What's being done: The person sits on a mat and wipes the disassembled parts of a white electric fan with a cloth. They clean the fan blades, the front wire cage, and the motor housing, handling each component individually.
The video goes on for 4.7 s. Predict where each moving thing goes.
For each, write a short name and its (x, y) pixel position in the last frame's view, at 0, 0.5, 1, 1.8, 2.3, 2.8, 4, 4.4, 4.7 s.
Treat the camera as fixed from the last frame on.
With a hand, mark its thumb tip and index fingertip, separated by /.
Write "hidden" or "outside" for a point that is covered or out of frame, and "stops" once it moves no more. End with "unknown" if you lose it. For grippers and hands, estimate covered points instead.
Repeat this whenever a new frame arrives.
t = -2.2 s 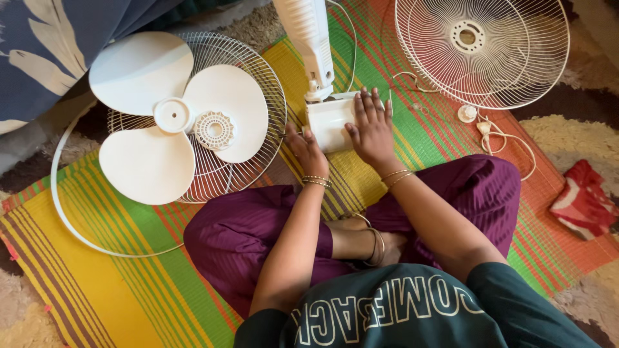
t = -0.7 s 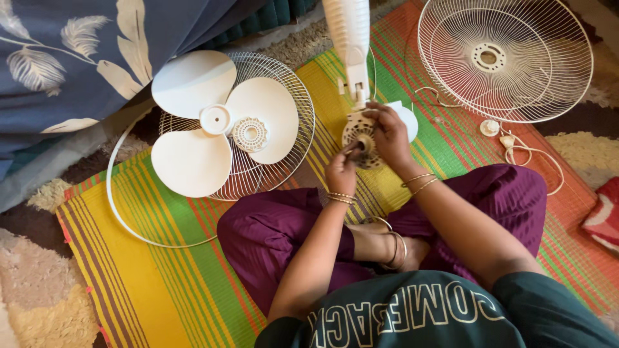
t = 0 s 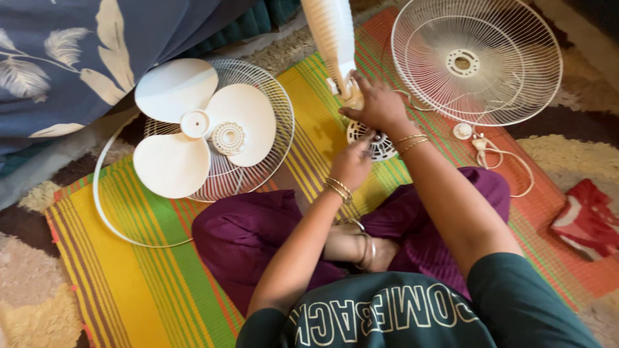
white fan motor housing with stand: (369, 133) (378, 127) (381, 125) (383, 126) (384, 124) (396, 131) (380, 119) stops
small whitish wiping cloth: (353, 97) (359, 91) (364, 90) (366, 90) (366, 90) (376, 102) hidden hidden hidden
left hand: (373, 152)/(375, 131) (570, 280)/(558, 266) (562, 280)/(539, 264) (565, 273)/(538, 261) (561, 274)/(541, 261) (378, 112)/(356, 101) (365, 86)/(343, 68) (369, 92)/(365, 79) (369, 91)/(367, 87)
right hand: (342, 114)/(356, 71) (351, 106)/(363, 74) (354, 103)/(367, 72) (355, 103)/(368, 73) (357, 102)/(368, 71) (373, 116)/(376, 82) (410, 100)/(404, 96) (377, 94)/(377, 79) (394, 90)/(379, 97)

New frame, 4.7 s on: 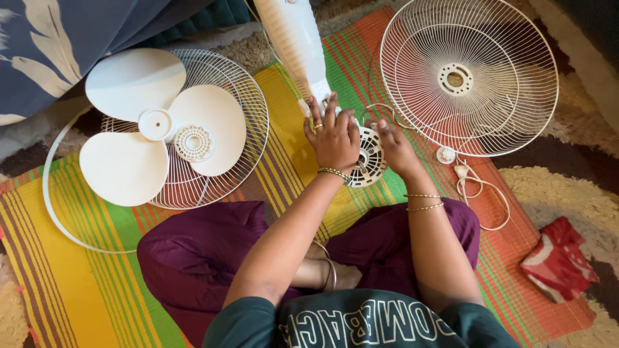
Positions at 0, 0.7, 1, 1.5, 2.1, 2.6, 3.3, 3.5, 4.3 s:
white wire fan cage with open hub: (461, 78) (461, 78) (461, 78) (461, 78) (464, 72) (460, 76) outside (282, 29) (161, 129)
small whitish wiping cloth: hidden hidden hidden hidden (417, 142) (421, 146) (408, 173) (383, 188) (269, 190)
left hand: (352, 122)/(351, 115) (352, 121)/(351, 118) (350, 121)/(349, 119) (349, 121)/(349, 115) (348, 120)/(328, 102) (331, 125)/(317, 111) (319, 154)/(320, 125) (315, 158)/(313, 131) (343, 152)/(331, 121)
right hand: (380, 121)/(365, 123) (376, 120)/(356, 121) (371, 120)/(357, 119) (374, 121)/(354, 119) (443, 130)/(420, 128) (434, 135)/(424, 135) (413, 154)/(410, 167) (383, 168)/(381, 171) (254, 173)/(249, 165)

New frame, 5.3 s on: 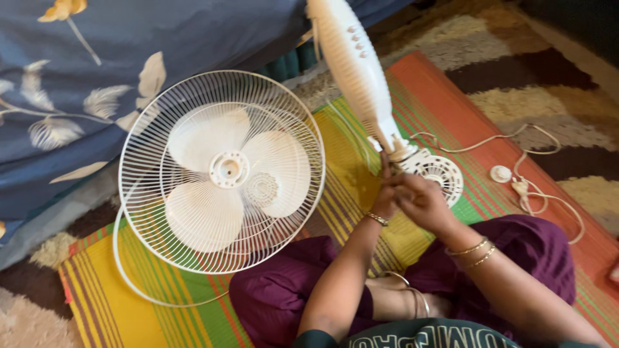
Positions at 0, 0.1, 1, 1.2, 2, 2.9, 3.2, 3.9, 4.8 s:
white fan motor housing with stand: (431, 180) (431, 174) (444, 177) (443, 175) (476, 171) (479, 149) (470, 145) (489, 144) (558, 142)
small whitish wiping cloth: hidden hidden (447, 183) (451, 181) (506, 177) (537, 153) (508, 148) (543, 153) (564, 185)
left hand: (415, 186)/(384, 151) (411, 185)/(381, 154) (418, 181)/(386, 151) (422, 180)/(387, 151) (483, 169)/(456, 145) (497, 169)/(460, 133) (487, 159)/(448, 128) (506, 169)/(474, 129) (442, 188)/(428, 162)
right hand: (391, 193)/(385, 180) (408, 189)/(404, 179) (433, 181)/(434, 176) (438, 172)/(438, 181) (540, 160)/(527, 177) (532, 139)/(528, 140) (485, 137)/(499, 135) (523, 143)/(526, 129) (587, 170)/(564, 160)

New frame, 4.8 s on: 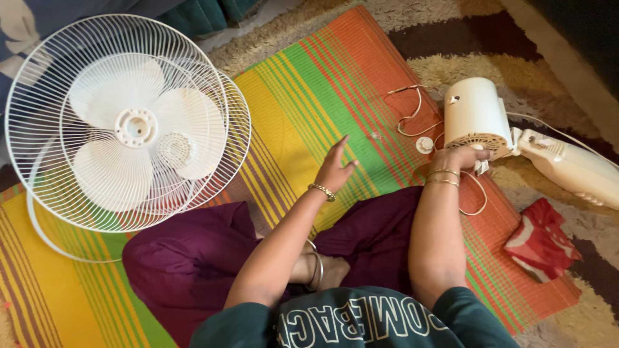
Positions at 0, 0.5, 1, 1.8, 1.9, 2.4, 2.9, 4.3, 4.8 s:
white fan motor housing with stand: (477, 119) (466, 131) stops
white wire fan cage with open hub: (129, 127) (129, 127) (127, 133) (277, 106) (303, 107) (333, 129) (328, 128) stops
small whitish wiping cloth: (481, 162) (471, 161) (434, 145) (421, 147) (428, 148) (370, 143) (316, 160) (306, 159) (311, 157)
left hand: (358, 162)/(347, 134) (286, 156)/(272, 145) (208, 169)/(211, 163) (311, 190)/(310, 191) (306, 189)/(304, 186) (292, 186)/(292, 179) (306, 180)/(295, 149) (304, 181)/(298, 162) (290, 174)/(269, 148)
right hand: (499, 149)/(486, 138) (483, 139)/(470, 128) (433, 137)/(426, 140) (419, 139)/(409, 137) (428, 140)/(419, 138) (361, 148)/(372, 132) (318, 180)/(322, 157) (310, 182)/(307, 162) (310, 175)/(313, 154)

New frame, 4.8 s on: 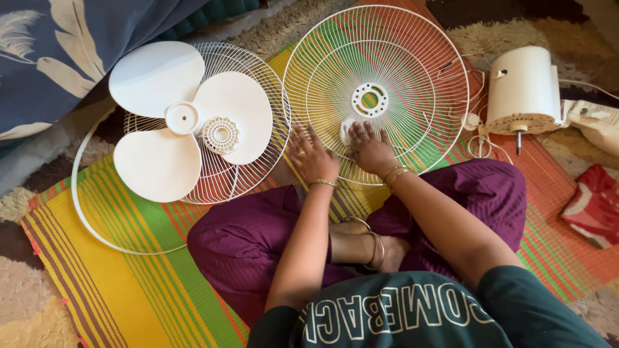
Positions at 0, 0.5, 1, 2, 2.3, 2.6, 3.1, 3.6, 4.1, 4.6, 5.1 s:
small whitish wiping cloth: (348, 131) (348, 148) (371, 150) hidden hidden (359, 145) (346, 148) (342, 143) (338, 137) (334, 131) (334, 134)
left hand: (329, 151)/(306, 124) (333, 169)/(322, 148) (362, 180)/(357, 172) (322, 165)/(315, 142) (336, 168)/(333, 146) (335, 167)/(333, 139) (338, 166)/(326, 143) (338, 173)/(324, 145) (329, 167)/(323, 144) (316, 148)/(306, 126) (314, 144)/(287, 117)
right hand: (349, 150)/(350, 128) (355, 165)/(352, 146) (374, 160)/(378, 150) (364, 141)/(383, 116) (382, 160)/(388, 138) (367, 144)/(360, 125) (341, 172)/(343, 143) (338, 177)/(331, 149) (332, 165)/(328, 138) (329, 154)/(328, 128) (330, 144)/(335, 118)

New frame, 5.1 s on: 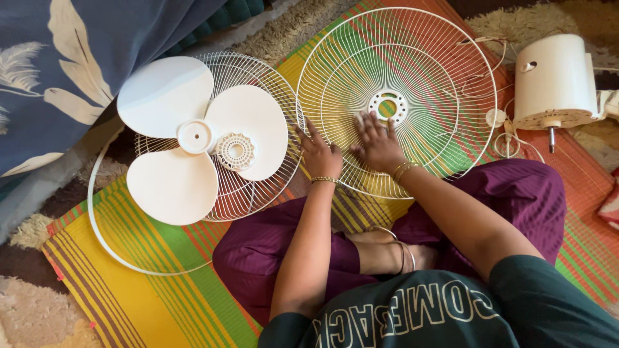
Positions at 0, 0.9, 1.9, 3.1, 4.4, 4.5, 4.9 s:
white wire fan cage with open hub: (392, 105) (383, 102) (401, 98) (409, 96) (403, 99) stops
small whitish wiping cloth: (353, 134) (353, 138) hidden (364, 118) hidden hidden hidden
left hand: (334, 145)/(304, 120) (316, 157)/(296, 137) (335, 152)/(311, 132) (333, 141)/(339, 138) (304, 136)/(310, 129) (303, 135)/(314, 126) (304, 134)/(317, 128)
right hand: (350, 145)/(354, 117) (355, 161)/(351, 134) (375, 121)/(389, 99) (358, 144)/(356, 118) (336, 160)/(336, 135) (333, 164)/(327, 144) (338, 173)/(331, 151)

